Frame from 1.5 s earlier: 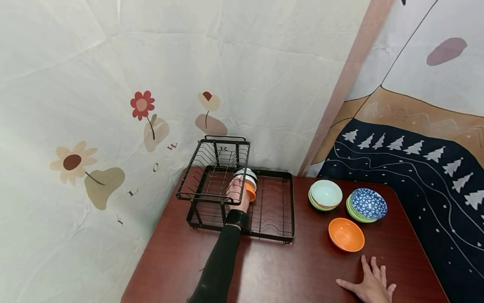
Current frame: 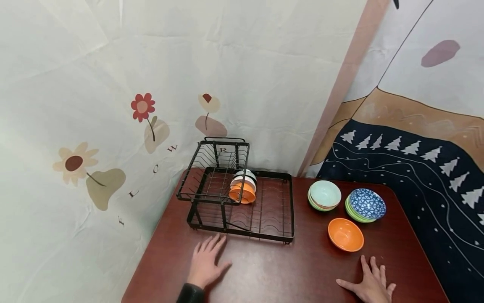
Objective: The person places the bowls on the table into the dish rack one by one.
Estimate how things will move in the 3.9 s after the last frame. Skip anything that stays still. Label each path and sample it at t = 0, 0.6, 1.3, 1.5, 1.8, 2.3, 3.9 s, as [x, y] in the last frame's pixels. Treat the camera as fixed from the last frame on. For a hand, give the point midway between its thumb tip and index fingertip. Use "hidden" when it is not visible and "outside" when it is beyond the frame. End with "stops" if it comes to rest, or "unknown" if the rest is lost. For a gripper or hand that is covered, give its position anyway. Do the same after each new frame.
orange bowl: [346, 235] [346, 235] [344, 235] [343, 238] [338, 229] [329, 222] [280, 225]
right hand: [355, 273] [357, 274] [360, 247] [360, 248] [354, 237] [345, 226] [295, 222]

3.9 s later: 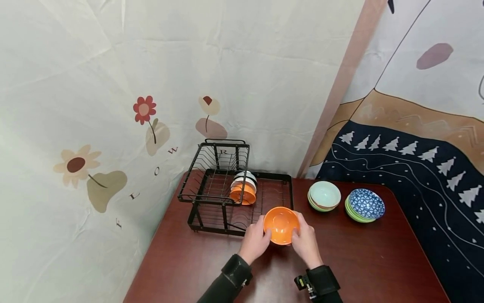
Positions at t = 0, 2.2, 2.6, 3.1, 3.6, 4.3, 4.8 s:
orange bowl: [281, 226] [247, 199] [248, 201] [248, 200] [242, 200] stops
left hand: [271, 225] [239, 190] [242, 193] [247, 196] [258, 211] [233, 248] [231, 256]
right hand: [295, 222] [342, 264] unknown

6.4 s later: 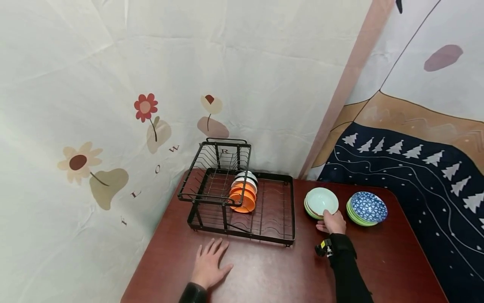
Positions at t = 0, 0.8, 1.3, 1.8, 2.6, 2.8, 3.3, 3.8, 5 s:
pale mint bowl: [322, 201] [319, 222] [318, 222] [322, 217] [317, 217] [311, 216] [293, 220] [283, 223] [261, 211]
green bowl: [315, 215] [311, 239] stops
left hand: [231, 256] [231, 256] [231, 257] [231, 257] [238, 251] [249, 245] [270, 216] [276, 221] [253, 207]
right hand: [334, 213] [335, 229] [338, 222] [342, 221] [336, 220] [330, 218] [309, 218] [298, 219] [342, 231]

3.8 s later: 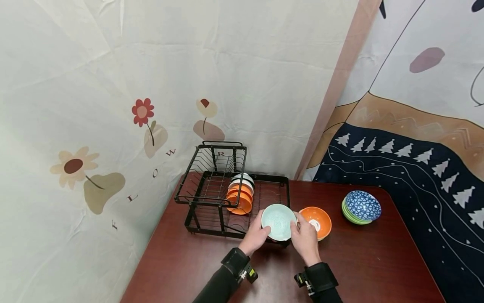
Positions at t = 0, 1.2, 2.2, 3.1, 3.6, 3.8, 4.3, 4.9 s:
pale mint bowl: [279, 222] [258, 211] [248, 205] [245, 210] [244, 210] [245, 210] [237, 209] [237, 209]
left hand: [272, 221] [250, 208] [246, 203] [244, 204] [244, 206] [245, 207] [252, 212] [245, 248]
right hand: [294, 219] [338, 230] [334, 260] [335, 260] unknown

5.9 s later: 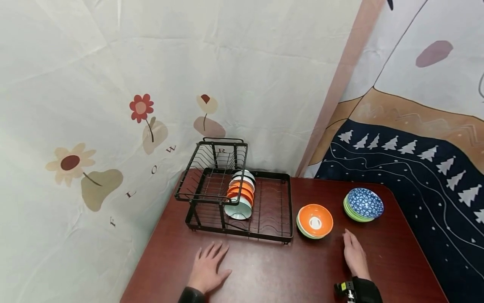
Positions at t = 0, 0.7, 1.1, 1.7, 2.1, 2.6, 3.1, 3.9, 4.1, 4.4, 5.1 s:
orange bowl with white center: [315, 221] [311, 223] [317, 219] [314, 216] [300, 217] [275, 220] [272, 221] [251, 211] [250, 212] [249, 216] [245, 218]
right hand: [347, 233] [328, 223] [335, 218] [331, 216] [316, 214] [291, 215] [286, 215] [323, 221] [333, 234] [334, 246] [331, 254]

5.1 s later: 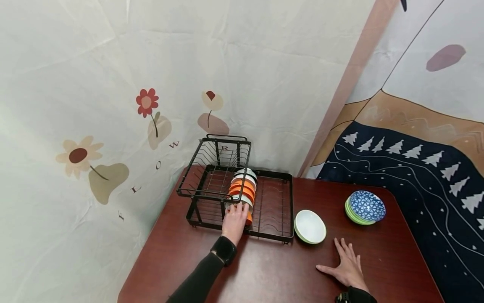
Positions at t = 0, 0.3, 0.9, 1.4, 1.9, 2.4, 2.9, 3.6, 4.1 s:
left hand: [243, 210] [243, 210] [247, 215] [253, 222] [240, 250] [239, 261] [239, 262] unknown
right hand: [330, 255] [330, 256] [328, 257] [328, 256] [329, 256] [329, 256] [337, 232] [332, 229] [335, 232]

